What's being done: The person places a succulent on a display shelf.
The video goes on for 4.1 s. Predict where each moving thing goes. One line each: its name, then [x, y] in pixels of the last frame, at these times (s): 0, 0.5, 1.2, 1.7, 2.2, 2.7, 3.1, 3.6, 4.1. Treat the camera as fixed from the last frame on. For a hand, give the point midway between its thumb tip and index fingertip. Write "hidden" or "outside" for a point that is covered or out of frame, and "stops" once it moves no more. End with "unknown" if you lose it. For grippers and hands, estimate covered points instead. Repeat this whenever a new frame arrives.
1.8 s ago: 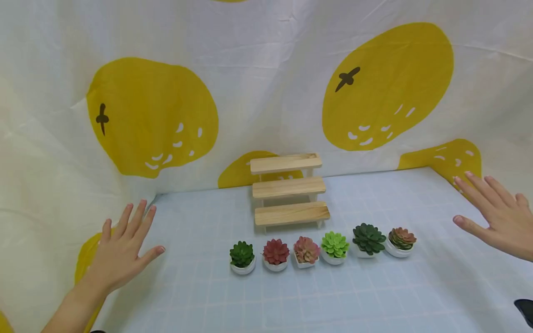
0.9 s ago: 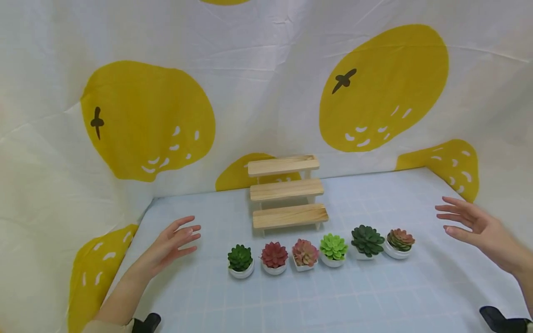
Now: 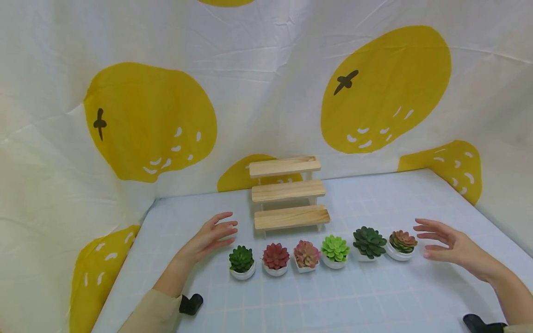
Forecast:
red-green succulent in round white pot: [401, 245] [401, 245] [401, 245] [400, 244] [403, 236] [400, 215] [390, 191] [366, 172] [338, 161]
left hand: [228, 222] [243, 221] [252, 220] stops
right hand: [421, 237] [412, 242] [403, 246] [400, 247] [404, 237] [401, 215] [392, 192] [368, 173] [338, 162]

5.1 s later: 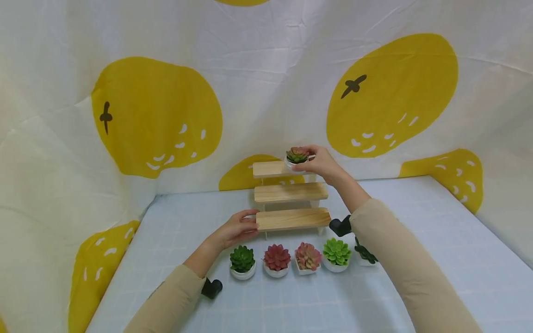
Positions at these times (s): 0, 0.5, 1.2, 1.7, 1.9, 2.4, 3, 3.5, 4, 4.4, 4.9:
red-green succulent in round white pot: [297, 159] [281, 161] [272, 161] stops
right hand: [294, 159] [278, 160] [269, 159] [271, 158] [274, 157] [290, 156] [316, 156] [330, 177] [353, 201] [373, 216] [385, 229]

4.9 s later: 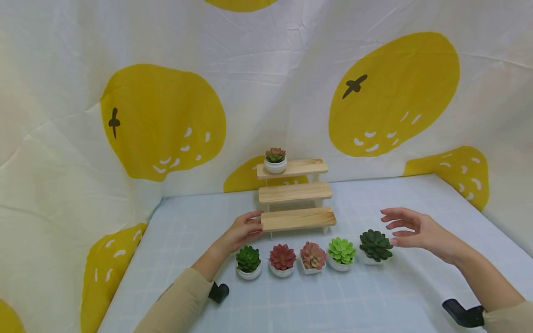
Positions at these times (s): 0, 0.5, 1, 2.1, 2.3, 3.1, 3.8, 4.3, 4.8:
dark green succulent in square white pot: [375, 247] [375, 247] [375, 247] [375, 246] [375, 247] [374, 236] [370, 212] [363, 189] [352, 171]
right hand: [389, 227] [388, 236] [386, 241] [379, 252] [379, 252] [379, 241] [374, 216] [367, 194] [356, 174]

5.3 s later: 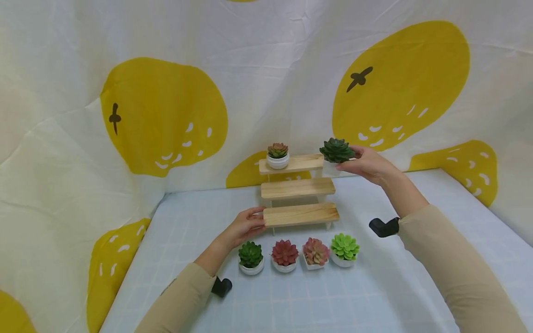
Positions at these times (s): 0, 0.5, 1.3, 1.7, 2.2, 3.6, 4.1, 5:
dark green succulent in square white pot: [336, 155] [320, 151] [310, 147] stops
right hand: [338, 158] [321, 154] [313, 148] [316, 149] [321, 148] [351, 182] [359, 199] [365, 222]

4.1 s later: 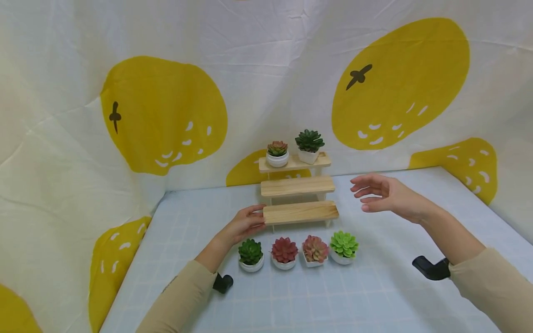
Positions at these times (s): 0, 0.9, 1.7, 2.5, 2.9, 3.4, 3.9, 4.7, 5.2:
lime green succulent in round white pot: [343, 248] [343, 248] [343, 248] [343, 248] [344, 247] [343, 246] [346, 231] [332, 193] [309, 183]
right hand: [358, 196] [364, 220] [361, 239] [349, 249] [346, 251] [345, 250] [347, 233] [333, 196] [308, 184]

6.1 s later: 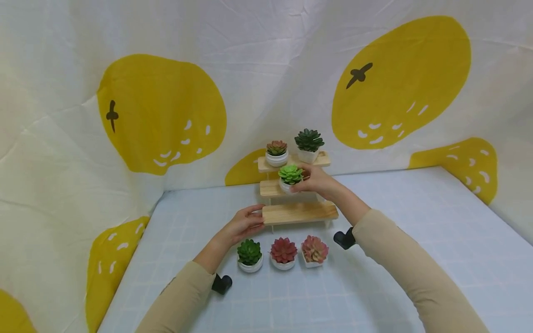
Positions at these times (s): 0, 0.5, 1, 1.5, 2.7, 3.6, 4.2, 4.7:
pink succulent in square white pot: [314, 251] [314, 251] [314, 251] [314, 251] [314, 251] [314, 251] [314, 251] [319, 240]
right hand: [290, 180] [287, 179] [289, 179] [297, 180] [318, 216] [322, 248] [315, 256] [320, 244]

